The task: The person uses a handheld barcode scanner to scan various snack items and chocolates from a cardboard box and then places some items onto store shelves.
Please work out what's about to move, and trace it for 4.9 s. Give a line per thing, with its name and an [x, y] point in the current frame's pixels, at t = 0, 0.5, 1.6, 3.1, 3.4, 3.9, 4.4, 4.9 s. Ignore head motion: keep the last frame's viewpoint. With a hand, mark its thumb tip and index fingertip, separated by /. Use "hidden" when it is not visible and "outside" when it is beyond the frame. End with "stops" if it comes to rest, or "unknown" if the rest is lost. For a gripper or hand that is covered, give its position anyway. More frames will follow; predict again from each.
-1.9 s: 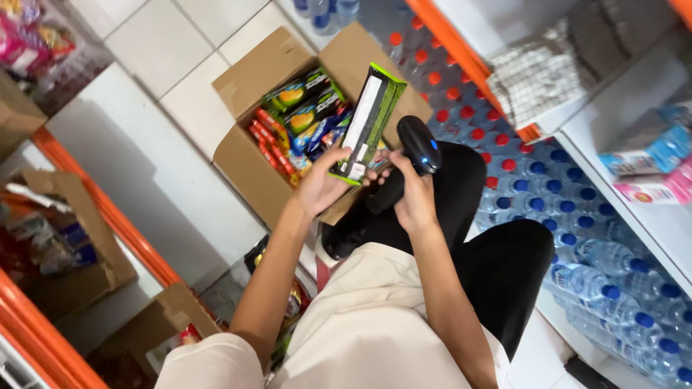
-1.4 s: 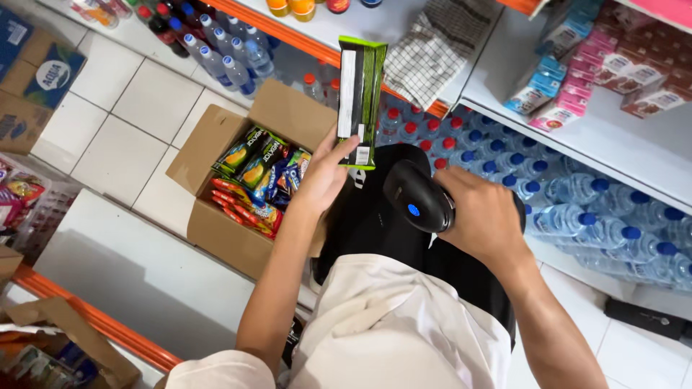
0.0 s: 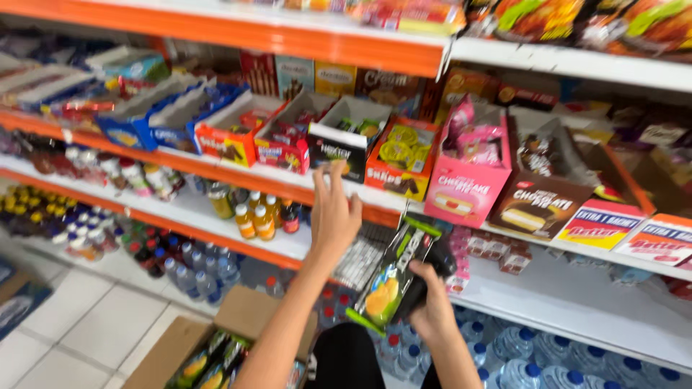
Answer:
black handheld barcode scanner: [435, 265] [429, 272] [417, 212] [310, 361] [309, 364] [306, 351] [282, 363] outside
green and black Nextar snack pack: [394, 274] [389, 280] [345, 141] hidden hidden hidden hidden hidden
green and black Nextar snack pack: [200, 360] [200, 360] [200, 360] [200, 360] [200, 360] [202, 357] [220, 357] [251, 350]
black Nextar display box: [341, 144] [346, 149] [341, 199] stops
left hand: [355, 195]/[341, 164] [340, 160]/[344, 143] [337, 164]/[334, 142] [277, 369]/[271, 361] outside/[222, 385] [228, 376]/[208, 365] [230, 386]/[240, 368] [246, 373]/[270, 353]
right hand: [414, 267]/[410, 257] [409, 267]/[400, 258] [413, 206]/[408, 205] [301, 356]/[301, 359] [299, 364]/[300, 368] [298, 352]/[298, 358] [275, 380]/[275, 380] outside

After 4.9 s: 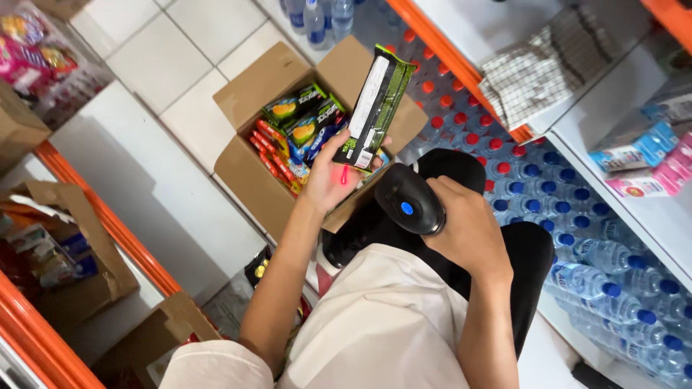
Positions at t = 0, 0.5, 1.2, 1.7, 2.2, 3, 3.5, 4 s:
black handheld barcode scanner: [409, 200] [503, 196] [566, 176] [561, 174] [486, 174] [384, 167] [384, 173] [403, 217]
green and black Nextar snack pack: [374, 108] [470, 81] outside outside hidden hidden hidden hidden
green and black Nextar snack pack: [314, 122] hidden hidden hidden hidden [313, 116] [327, 119] [375, 140]
left hand: [346, 129]/[377, 121] [399, 112]/[416, 87] outside outside outside [309, 138]/[305, 118] [324, 143]/[322, 133] [342, 159]/[376, 150]
right hand: [423, 219]/[422, 196] [478, 207]/[498, 184] [527, 183]/[533, 180] [526, 181]/[526, 183] [458, 188]/[463, 187] [373, 177]/[374, 175] [371, 185]/[370, 179] [407, 236]/[409, 212]

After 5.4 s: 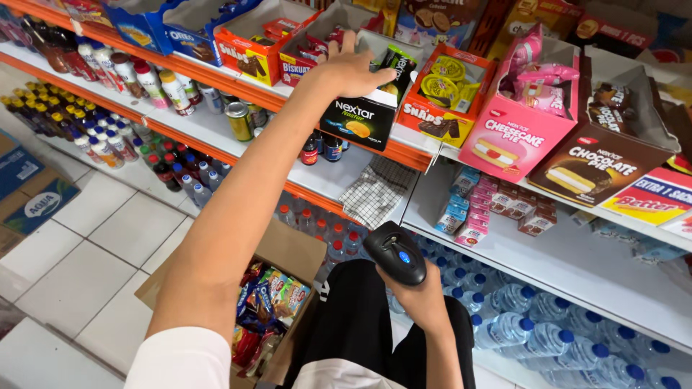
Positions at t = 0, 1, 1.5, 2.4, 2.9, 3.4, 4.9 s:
black handheld barcode scanner: [395, 254] [370, 265] [363, 266] [365, 261] [366, 260] [340, 286] [297, 293]
green and black Nextar snack pack: [221, 275] [221, 275] [221, 275] [221, 275] [221, 275] [221, 275] [240, 262]
black Nextar display box: [362, 108] [369, 123] [369, 120] [368, 115] [368, 115] [377, 129] [377, 129]
left hand: [388, 77]/[367, 54] [400, 95]/[370, 90] unknown
right hand: [380, 268]/[386, 264] [357, 278]/[365, 271] [356, 281]/[364, 269] [356, 276]/[364, 267] [355, 277]/[362, 269] [332, 304]/[335, 299] [286, 310]/[288, 306]

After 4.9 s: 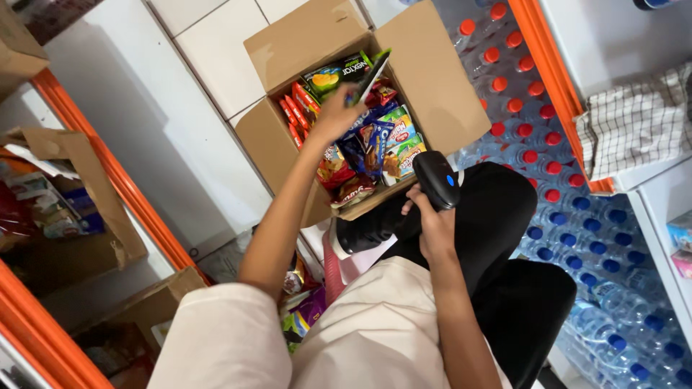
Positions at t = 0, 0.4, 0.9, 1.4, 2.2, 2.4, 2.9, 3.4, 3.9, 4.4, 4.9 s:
black handheld barcode scanner: [435, 182] [512, 266] [517, 358] outside outside outside outside outside [664, 320] [424, 199] [428, 177]
green and black Nextar snack pack: [370, 78] [408, 174] [524, 228] hidden outside outside outside outside hidden hidden hidden
left hand: [366, 108]/[355, 85] [376, 173]/[408, 169] [465, 200]/[503, 212] unknown
right hand: [411, 192]/[414, 186] [500, 282]/[512, 262] [527, 385]/[538, 358] outside outside outside outside outside [596, 318]/[608, 310] [407, 210]/[406, 205] [412, 187]/[410, 184]

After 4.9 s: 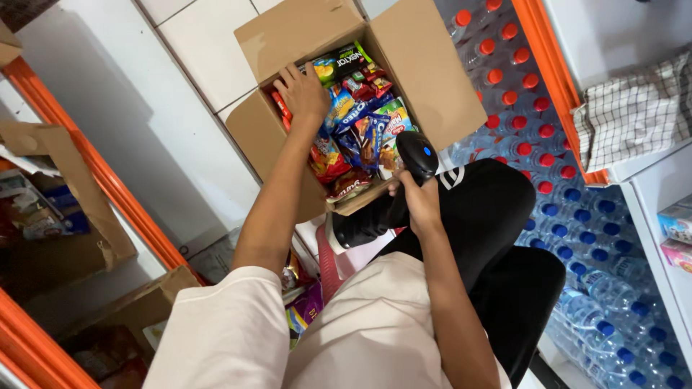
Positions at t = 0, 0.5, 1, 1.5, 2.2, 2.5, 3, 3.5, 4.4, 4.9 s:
black handheld barcode scanner: [415, 160] [408, 150] [414, 172] [434, 232] outside outside outside [677, 279] [438, 145] [427, 148]
green and black Nextar snack pack: [338, 63] [346, 58] [361, 120] [410, 123] hidden outside hidden hidden hidden hidden
green and black Nextar snack pack: hidden hidden [331, 72] [331, 72] hidden hidden hidden hidden [350, 54] [381, 54]
left hand: [317, 90]/[305, 66] [330, 89]/[319, 61] [336, 138]/[342, 136] [367, 148]/[400, 152] unknown
right hand: [399, 169]/[397, 167] [393, 164]/[391, 161] [395, 185]/[394, 180] [433, 252]/[443, 228] outside outside outside [626, 274]/[639, 263] [421, 156]/[420, 151] [409, 160]/[411, 157]

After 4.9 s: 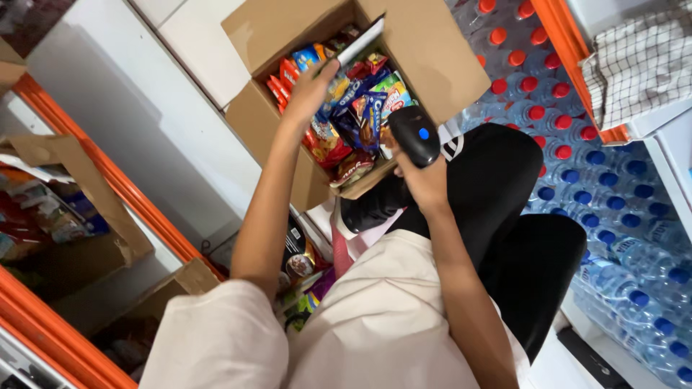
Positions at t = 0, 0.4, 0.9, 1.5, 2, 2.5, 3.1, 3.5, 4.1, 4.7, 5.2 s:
black handheld barcode scanner: [414, 136] [398, 192] [521, 231] outside outside [689, 255] [675, 252] [651, 256] [436, 187] [620, 253] outside
green and black Nextar snack pack: [355, 46] [390, 84] [529, 47] hidden hidden hidden outside hidden hidden hidden hidden
left hand: [338, 60]/[339, 63] [347, 107]/[379, 115] [428, 118]/[456, 73] unknown
right hand: [396, 152]/[399, 148] [399, 203]/[410, 183] [499, 243]/[530, 216] [660, 267]/[690, 252] [647, 263]/[662, 252] [639, 252]/[648, 240] [628, 253]/[635, 246] [613, 257]/[626, 246] [409, 196]/[412, 190] [562, 228]/[596, 217] [634, 237]/[661, 229]

